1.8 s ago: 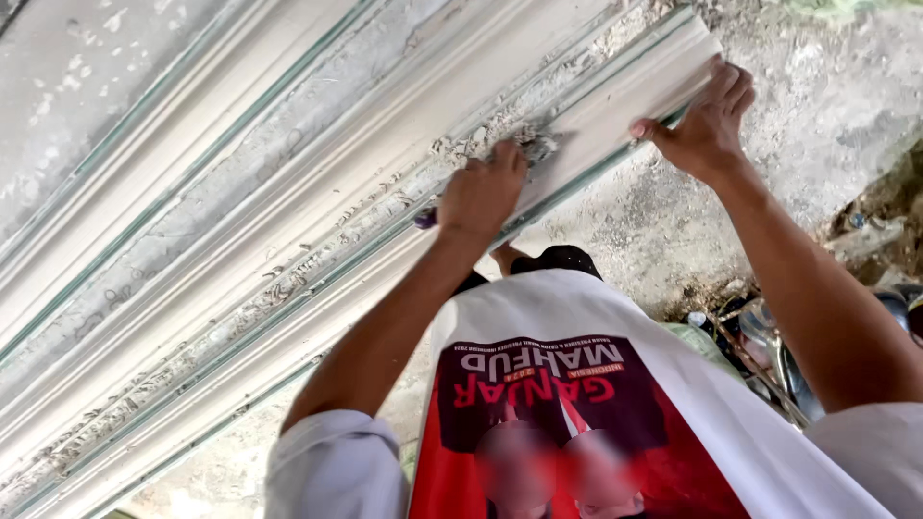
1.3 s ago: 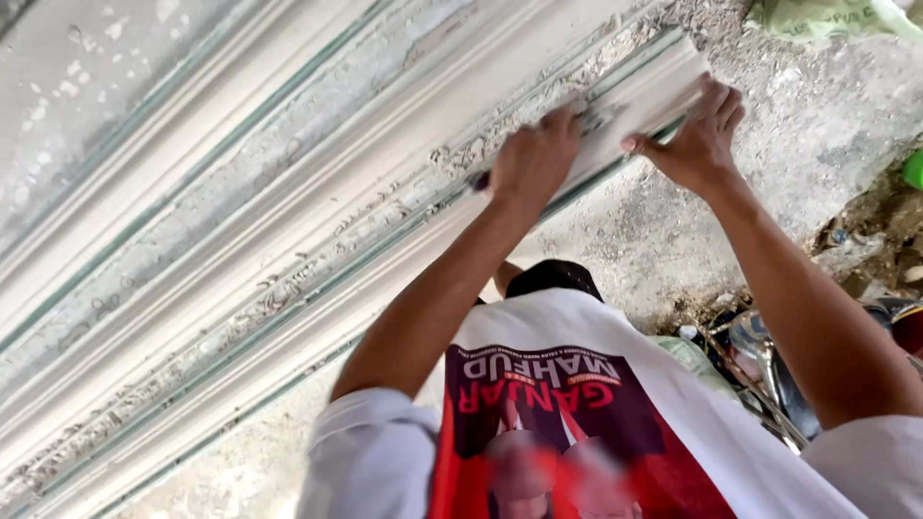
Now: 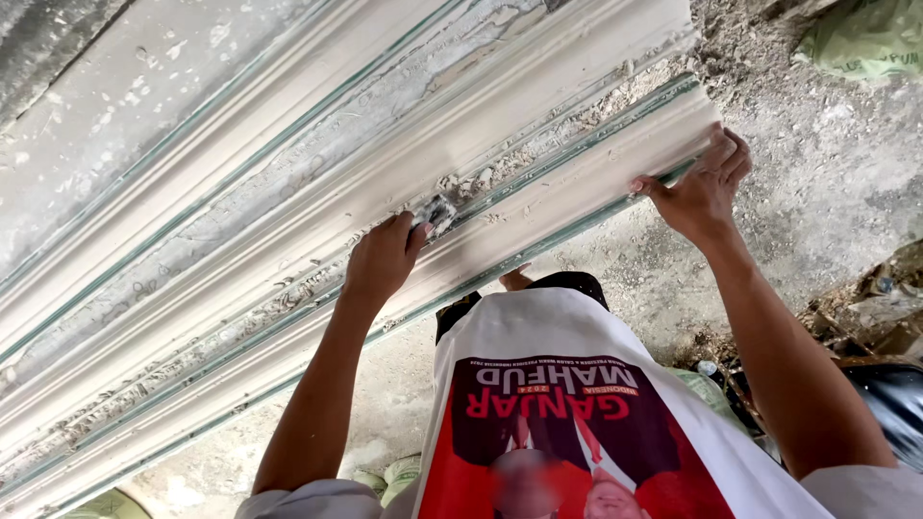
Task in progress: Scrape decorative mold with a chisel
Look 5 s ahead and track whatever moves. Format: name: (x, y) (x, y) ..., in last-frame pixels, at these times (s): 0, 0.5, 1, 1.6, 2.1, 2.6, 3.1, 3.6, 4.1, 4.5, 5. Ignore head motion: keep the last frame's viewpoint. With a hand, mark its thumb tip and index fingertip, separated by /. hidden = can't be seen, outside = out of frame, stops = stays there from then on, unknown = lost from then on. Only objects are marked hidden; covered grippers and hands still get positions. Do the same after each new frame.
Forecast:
metal chisel scraper with purple handle: (411, 238) (410, 254) (413, 245) (417, 244) (453, 217) (617, 111) (464, 209) (609, 103) (608, 144) (560, 179) (358, 462)
left hand: (426, 228)/(409, 235) (448, 234)/(429, 235) (439, 229)/(441, 225) (454, 232)/(447, 226) (466, 212)/(449, 223) (632, 118)/(620, 114) (478, 205)/(453, 227) (624, 104)/(615, 100) (627, 140)/(627, 140) (586, 188)/(580, 181) (372, 463)/(363, 462)
right hand: (636, 192)/(716, 128) (631, 180)/(722, 132) (630, 181)/(718, 130) (630, 184)/(717, 130) (628, 182)/(720, 128) (626, 185)/(717, 129) (617, 194)/(702, 135) (623, 190)/(707, 131) (629, 192)/(706, 136) (631, 188)/(705, 132) (640, 154)/(687, 116)

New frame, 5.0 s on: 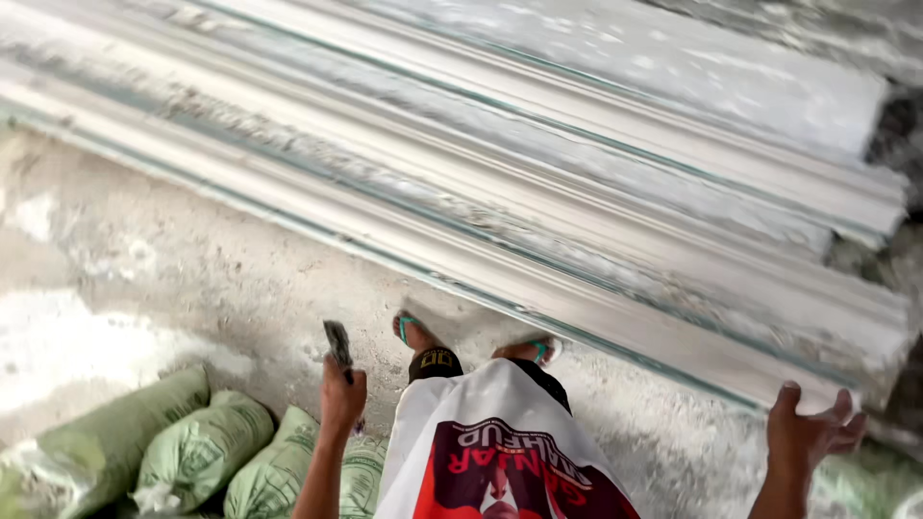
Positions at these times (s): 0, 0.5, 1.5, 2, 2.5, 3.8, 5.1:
metal chisel scraper with purple handle: (343, 363) (296, 447) (144, 312) outside outside outside outside
left hand: (354, 376)/(345, 368) (303, 442)/(299, 444) (164, 314)/(159, 314) outside outside outside outside
right hand: (797, 388)/(844, 398) (421, 279)/(426, 274) (62, 78)/(68, 74) (28, 11)/outside (65, 35)/(59, 9) (66, 32)/(55, 5) (37, 72)/(73, 64)

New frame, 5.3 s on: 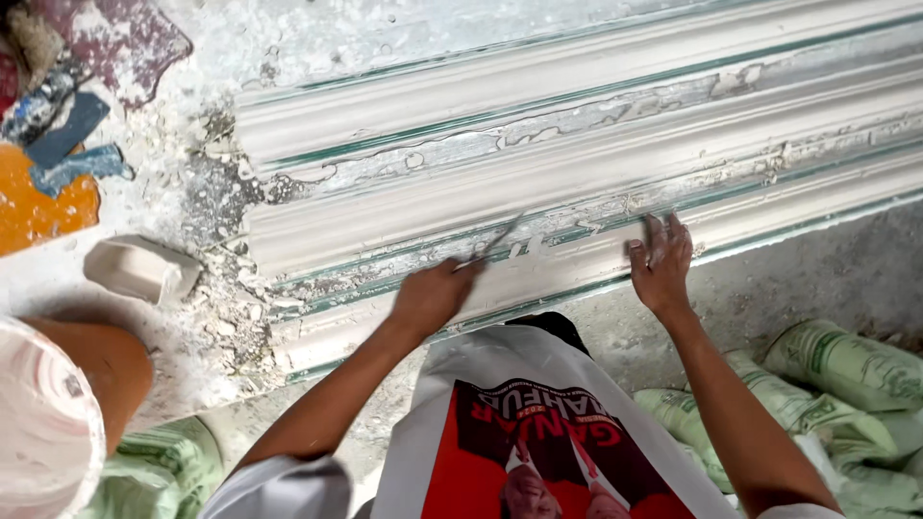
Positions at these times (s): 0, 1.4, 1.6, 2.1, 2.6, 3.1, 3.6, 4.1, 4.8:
metal chisel scraper with purple handle: (479, 255) (820, 154) (803, 178) (907, 139) (881, 143) outside outside outside outside
left hand: (468, 283)/(482, 268) (807, 173)/(810, 164) (789, 204)/(794, 190) (904, 159)/(903, 153) (856, 174)/(887, 151) outside outside outside outside
right hand: (634, 244)/(648, 219) (884, 314)/(889, 298) outside outside (902, 365)/(888, 366) outside outside outside outside

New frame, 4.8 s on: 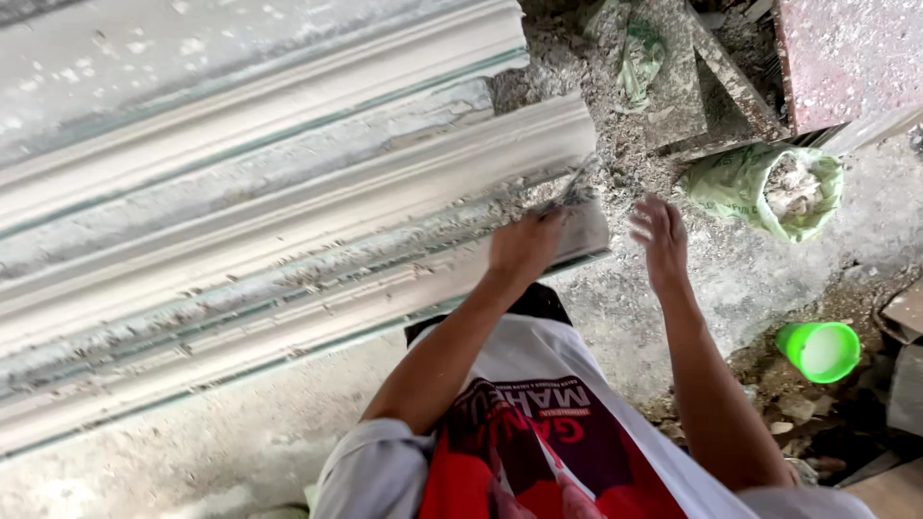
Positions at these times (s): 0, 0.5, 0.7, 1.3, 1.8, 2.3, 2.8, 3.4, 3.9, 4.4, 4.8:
metal chisel scraper with purple handle: (552, 205) (499, 230) (585, 198) (561, 233) (319, 419) outside outside outside outside outside outside
left hand: (556, 222)/(563, 213) (500, 252)/(510, 237) (585, 217)/(595, 205) (552, 246)/(569, 218) (350, 430)/(322, 427) outside outside outside outside outside outside
right hand: (662, 202)/(649, 197) (662, 199)/(643, 194) (663, 203)/(645, 199) (662, 177)/(657, 169) (587, 153)/(586, 178) (180, 370)/(178, 357) outside outside outside outside outside

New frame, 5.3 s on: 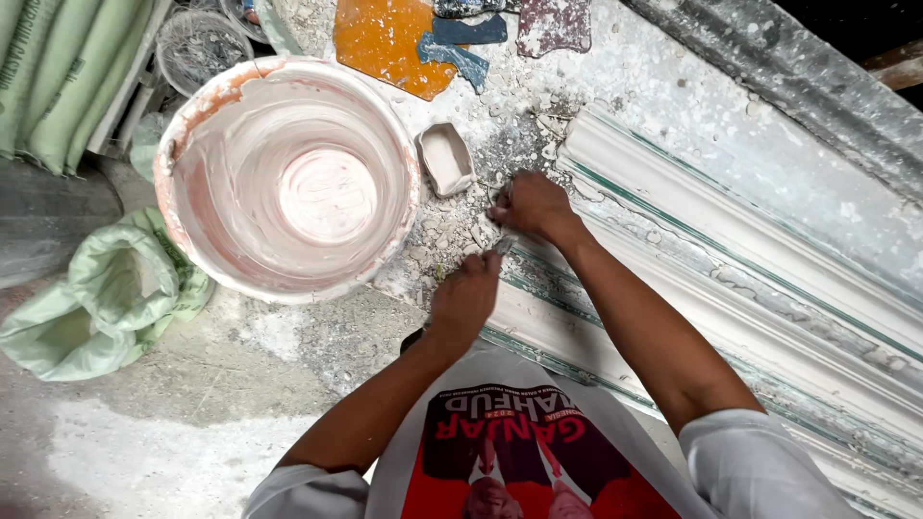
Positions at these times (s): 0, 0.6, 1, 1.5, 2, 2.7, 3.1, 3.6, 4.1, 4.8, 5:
metal chisel scraper with purple handle: (490, 255) (494, 243) (489, 245) (499, 230) (496, 223) (500, 237) (505, 222) (494, 224) (502, 211) (477, 218) (492, 199)
left hand: (489, 280)/(485, 262) (491, 270)/(488, 249) (474, 273)/(478, 245) (489, 265)/(492, 237) (483, 251)/(490, 221) (485, 266)/(490, 238) (507, 256)/(502, 229) (480, 256)/(482, 221) (506, 225)/(504, 209) (491, 217)/(484, 223) (499, 197)/(502, 185)
right hand: (492, 215)/(507, 219) (517, 184)/(512, 201) (538, 195)/(535, 218) (544, 200)/(554, 189) (536, 205)/(541, 200) (537, 198)/(547, 203) (533, 204)/(543, 203) (537, 209)/(550, 221) stops

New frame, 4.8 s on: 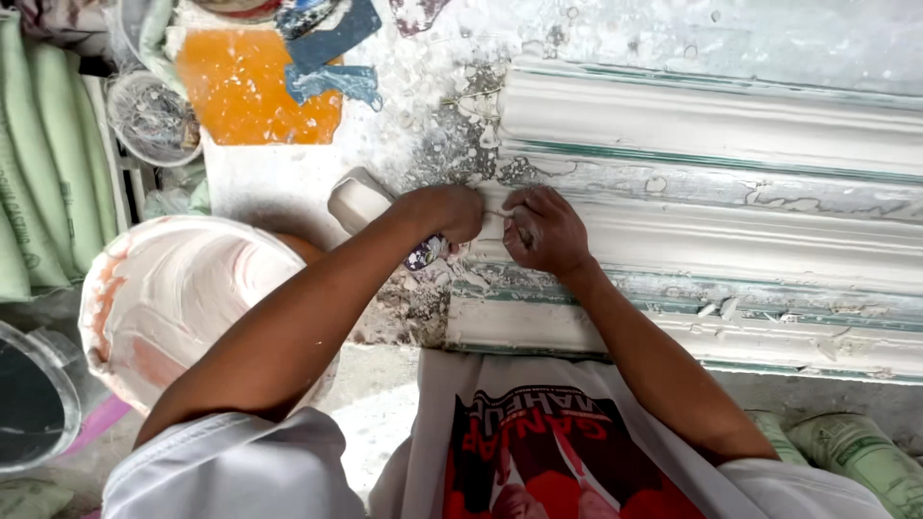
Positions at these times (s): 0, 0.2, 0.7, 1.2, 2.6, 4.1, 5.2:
metal chisel scraper with purple handle: (444, 236) (447, 220) (456, 224) (636, 285) (674, 232) (576, 227) (605, 232)
left hand: (458, 231)/(454, 237) (452, 220)/(455, 194) (475, 228)/(465, 216) (643, 295)/(627, 274) (622, 231)/(624, 222) (577, 239)/(599, 215) (599, 227)/(632, 212)
right hand: (504, 217)/(524, 235) (501, 217)/(523, 232) (505, 226)/(520, 232) (660, 320)/(643, 267) (686, 244)/(667, 222) (891, 308)/outside (905, 316)/outside

